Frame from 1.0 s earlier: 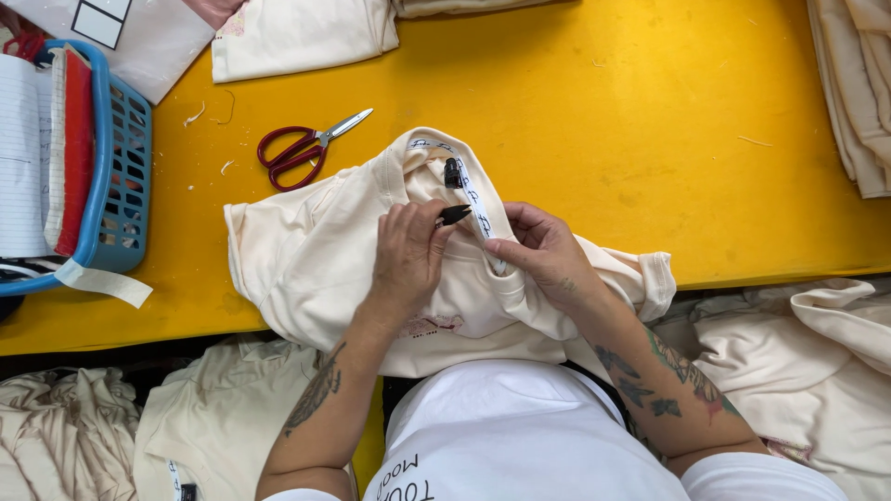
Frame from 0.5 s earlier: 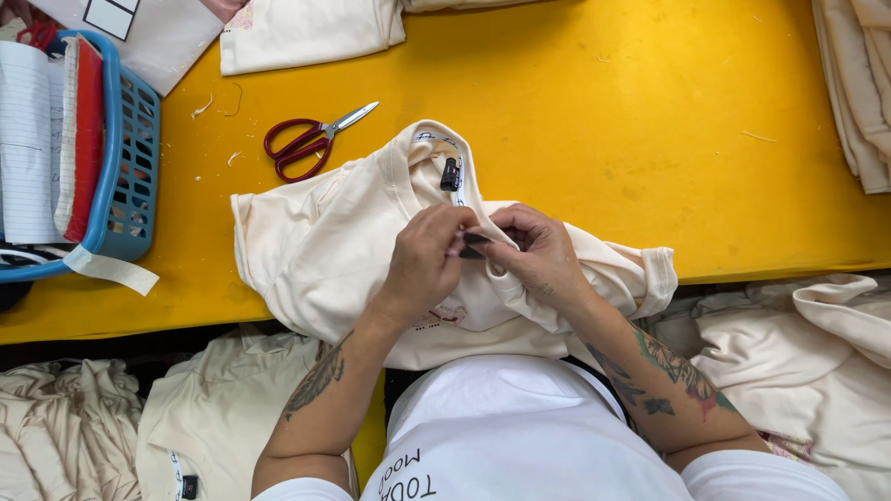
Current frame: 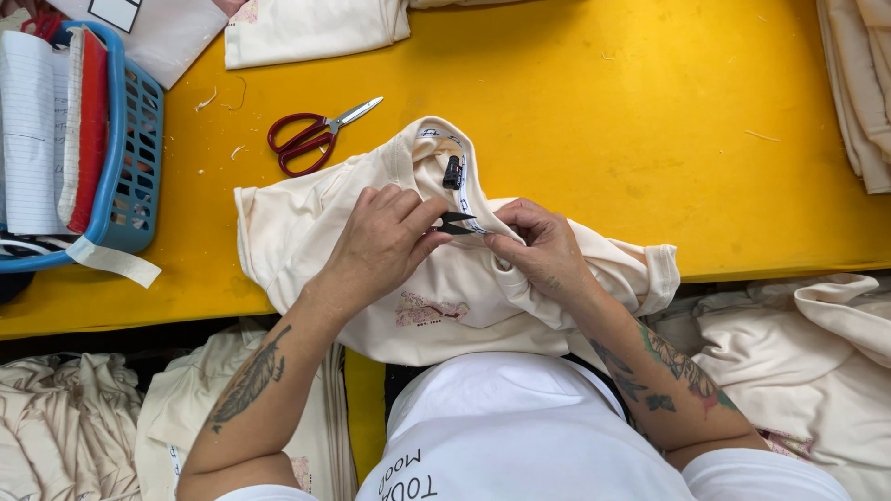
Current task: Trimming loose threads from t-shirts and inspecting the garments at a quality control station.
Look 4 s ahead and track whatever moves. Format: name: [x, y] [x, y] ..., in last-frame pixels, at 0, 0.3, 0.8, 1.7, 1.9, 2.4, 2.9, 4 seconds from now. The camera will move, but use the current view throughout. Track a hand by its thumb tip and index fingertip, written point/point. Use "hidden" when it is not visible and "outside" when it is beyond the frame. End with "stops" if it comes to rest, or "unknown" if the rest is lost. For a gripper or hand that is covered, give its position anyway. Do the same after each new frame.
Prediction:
cream t-shirt with pink logo: [425, 285] [433, 282] [433, 282] [451, 267] [449, 264] [459, 269] [461, 265] [470, 268]
pink thread snips with black blades: [445, 223] [459, 225] [455, 223] [367, 129] [358, 131] [446, 201] [441, 198] [476, 195]
left hand: [451, 234]/[448, 206] [460, 233]/[463, 205] [456, 230]/[460, 202] [400, 138]/[388, 136] [408, 141]/[380, 118] [474, 190]/[474, 177] [467, 193]/[472, 196] [483, 208]/[475, 186]
right hand: [481, 244]/[481, 230] [481, 246]/[478, 231] [484, 247]/[478, 230] [558, 192]/[550, 165] [515, 170]/[518, 156] [495, 183]/[484, 180] [485, 190]/[485, 192] [503, 178]/[497, 183]

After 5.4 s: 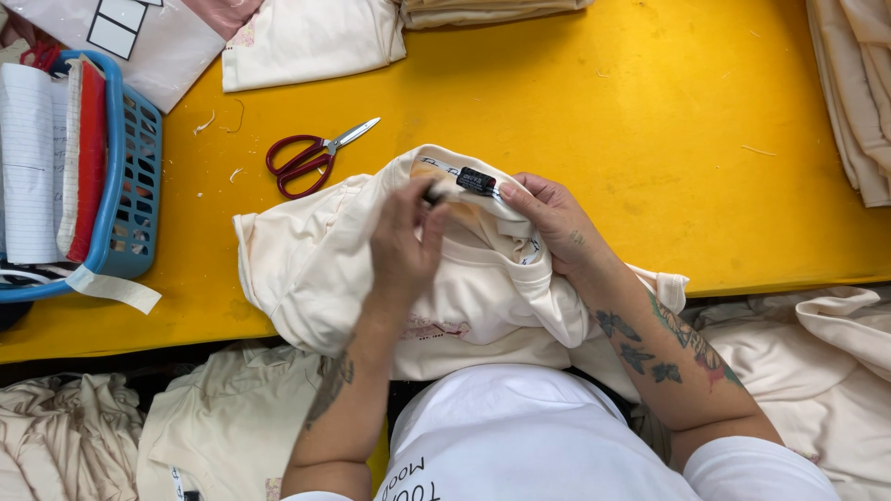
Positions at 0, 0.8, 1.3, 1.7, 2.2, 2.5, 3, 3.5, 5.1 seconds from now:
cream t-shirt with pink logo: [452, 285] [464, 277] [472, 278] [470, 282] [480, 283] [512, 271] [536, 115] [543, 103] [506, 41]
pink thread snips with black blades: [429, 196] [351, 168] [326, 166] [268, 148] [226, 191] [226, 191] [226, 191] [226, 191] hidden
left hand: [452, 210]/[429, 176] [383, 166]/[387, 171] [355, 157]/[359, 165] [292, 150]/[267, 132] [268, 257]/[265, 238] [40, 137]/[45, 127] [357, 214]/[367, 166] [337, 86]/[328, 91] [269, 123]/[261, 119]
right hand: [508, 193]/[502, 198] [547, 160]/[566, 126] [595, 191]/[581, 201] [622, 216]/[624, 189] unknown

